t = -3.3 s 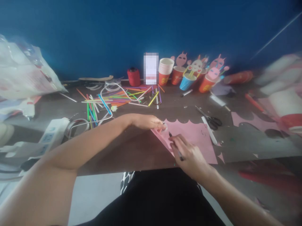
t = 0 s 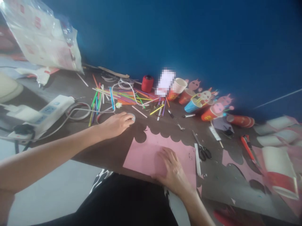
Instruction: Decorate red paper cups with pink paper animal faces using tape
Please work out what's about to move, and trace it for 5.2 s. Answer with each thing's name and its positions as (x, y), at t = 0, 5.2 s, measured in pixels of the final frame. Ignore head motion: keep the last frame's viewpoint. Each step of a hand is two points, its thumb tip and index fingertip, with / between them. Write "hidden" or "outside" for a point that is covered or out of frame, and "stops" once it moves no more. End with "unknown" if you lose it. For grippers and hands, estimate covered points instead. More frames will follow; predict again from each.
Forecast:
pink paper sheet with scalloped edge: (159, 157) (150, 109)
black-handled scissors: (201, 149) (159, 126)
right hand: (155, 173)/(158, 153) (157, 129)/(156, 133)

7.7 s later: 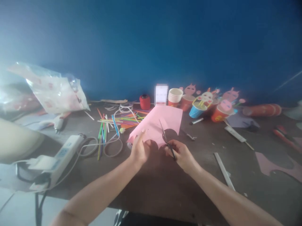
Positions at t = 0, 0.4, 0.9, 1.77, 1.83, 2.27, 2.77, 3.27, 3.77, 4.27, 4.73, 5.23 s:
pink paper sheet with scalloped edge: (160, 122) (163, 118) (171, 96) (171, 95) (171, 95) (170, 96) (169, 96) (169, 96) (167, 100) (168, 100) (167, 103) (162, 99)
black-handled scissors: (167, 142) (170, 139) (174, 121) (174, 124) (175, 124) (175, 124) (177, 124) (177, 124) (176, 125) (176, 124) (175, 126) (176, 128)
right hand: (163, 147)/(168, 149) (167, 146)/(171, 147) (172, 129)/(172, 131) (176, 131)/(173, 133) (176, 131)/(173, 133) (177, 132)/(174, 133) (179, 132)/(177, 133) (179, 133)/(179, 134) (177, 134)/(179, 135) (178, 135)/(184, 141) (177, 133)/(180, 136) (176, 134)/(180, 137)

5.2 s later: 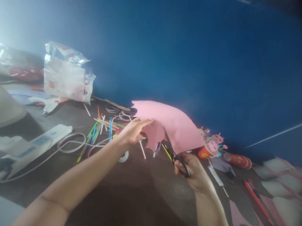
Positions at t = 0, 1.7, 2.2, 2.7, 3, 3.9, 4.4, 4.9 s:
pink paper sheet with scalloped edge: (169, 124) (161, 127) (162, 128) (162, 120) (164, 123) (166, 125) (165, 126) (171, 129)
black-handled scissors: (174, 154) (169, 157) (169, 158) (168, 161) (168, 162) (167, 163) (168, 162) (174, 149)
left hand: (153, 119)/(152, 122) (155, 126)/(151, 131) (155, 128)/(148, 133) (153, 131)/(151, 130) (154, 132)/(152, 131) (155, 135)/(153, 135) (154, 131)/(153, 131) unknown
right hand: (173, 160)/(174, 164) (169, 165)/(172, 167) (168, 168)/(173, 168) (167, 168)/(172, 169) (167, 170)/(172, 171) (166, 170)/(172, 171) (166, 169)/(171, 170) (174, 155)/(173, 158)

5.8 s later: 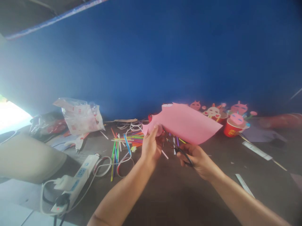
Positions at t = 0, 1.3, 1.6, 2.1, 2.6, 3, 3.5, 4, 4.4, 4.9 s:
pink paper sheet with scalloped edge: (186, 122) (206, 121) (204, 126) (203, 130) (192, 131) (193, 134) (187, 133) (186, 133) (188, 133) (183, 135)
left hand: (158, 125)/(157, 125) (161, 126)/(161, 125) (162, 126)/(163, 126) (162, 126)/(164, 126) (162, 125)/(164, 126) (163, 125)/(165, 126) (161, 126)/(163, 127) stops
right hand: (175, 154)/(179, 156) (178, 152)/(181, 153) (182, 152)/(185, 154) (184, 152)/(186, 154) (180, 151)/(178, 156) (178, 153)/(175, 158) (176, 153)/(177, 158) (177, 152)/(179, 156) (178, 153)/(181, 156) (179, 153)/(181, 156)

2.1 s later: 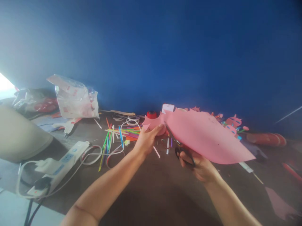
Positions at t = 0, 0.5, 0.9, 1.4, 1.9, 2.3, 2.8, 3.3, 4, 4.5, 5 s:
pink paper sheet with scalloped edge: (203, 134) (192, 134) (192, 137) (186, 135) (185, 135) (188, 136) (182, 136) (183, 137) (183, 136) (181, 136) (184, 139)
black-handled scissors: (180, 153) (173, 147) (171, 148) (172, 148) (174, 148) (175, 150) (176, 149) (175, 149) (177, 150) stops
right hand: (181, 153)/(181, 155) (176, 151)/(173, 156) (174, 153)/(169, 157) (171, 152)/(171, 157) (173, 152)/(173, 156) (174, 153)/(176, 157) (175, 153)/(176, 157) (174, 153)/(176, 157) (176, 154)/(178, 158) stops

